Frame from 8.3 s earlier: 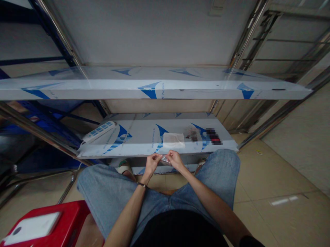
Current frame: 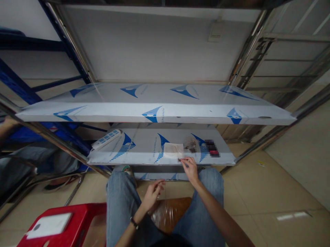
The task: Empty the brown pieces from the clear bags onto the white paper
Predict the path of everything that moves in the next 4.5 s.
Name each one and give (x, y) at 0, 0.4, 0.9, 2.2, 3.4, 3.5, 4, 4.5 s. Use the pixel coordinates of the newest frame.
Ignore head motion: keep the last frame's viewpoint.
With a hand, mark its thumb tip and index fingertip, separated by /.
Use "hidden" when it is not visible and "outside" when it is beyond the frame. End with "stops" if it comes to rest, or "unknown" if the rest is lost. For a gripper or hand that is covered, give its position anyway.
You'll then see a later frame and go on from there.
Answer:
small clear plastic bag: (178, 161) (174, 182) (165, 191) (165, 174) (166, 160) (165, 158) (167, 155) (167, 155)
left hand: (162, 183)/(165, 181) (174, 185)/(174, 178) (163, 191)/(163, 187) (166, 173)/(166, 175) (164, 160)/(162, 163) (163, 159)/(162, 162) (164, 159)/(164, 162) (163, 152)/(164, 153)
right hand: (183, 161)/(180, 160) (172, 189)/(168, 189) (170, 188)/(169, 187) (164, 171)/(164, 173) (164, 159)/(165, 159) (164, 158)/(165, 158) (166, 156)/(167, 152) (168, 151)/(167, 150)

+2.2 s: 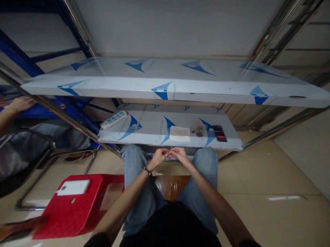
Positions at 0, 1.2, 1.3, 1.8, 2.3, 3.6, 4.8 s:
small clear plastic bag: (171, 154) (172, 142) (171, 140) (172, 138) (173, 137) (170, 132) (179, 126)
left hand: (172, 153)/(172, 155) (169, 142)/(168, 144) (169, 141)/(168, 144) (170, 141)/(169, 144) (169, 134)/(170, 136) (170, 131)/(167, 131) (178, 125)/(178, 125)
right hand: (170, 152)/(170, 153) (170, 141)/(171, 141) (170, 140)/(171, 140) (172, 138)/(173, 134) (174, 134)/(173, 133) (187, 130)/(189, 129) (190, 130)/(190, 131)

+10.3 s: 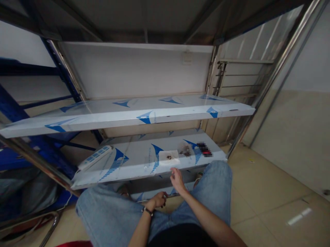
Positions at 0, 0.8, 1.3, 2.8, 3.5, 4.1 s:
small clear plastic bag: (181, 149) (182, 152) (170, 175) (166, 179) (164, 180) (166, 183)
left hand: (166, 203)/(169, 200) (165, 200)/(168, 196) (162, 175)/(166, 179) (166, 177)/(167, 182) (165, 177)/(165, 182) (165, 183)/(165, 187)
right hand: (173, 176)/(169, 169) (185, 157)/(186, 150) (175, 174)/(175, 172) (166, 179)/(167, 181) (165, 178)/(166, 180) (165, 180)/(166, 183)

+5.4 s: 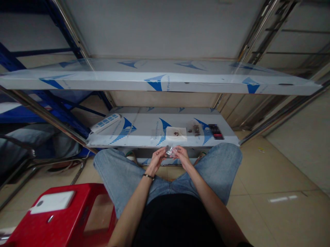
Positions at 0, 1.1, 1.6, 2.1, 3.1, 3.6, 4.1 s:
small clear plastic bag: (170, 152) (171, 151) (165, 134) (176, 125) (170, 124) (158, 133) (158, 133)
left hand: (166, 151)/(167, 149) (168, 153)/(166, 152) (164, 133)/(162, 133) (172, 126)/(172, 127) (166, 122)/(167, 123) (156, 136)/(157, 136) (159, 150)/(161, 149)
right hand: (172, 150)/(174, 150) (177, 148)/(178, 146) (179, 150)/(180, 147) (179, 151)/(178, 149) (179, 151)/(177, 151) (180, 149)/(179, 146) (197, 134)/(197, 128)

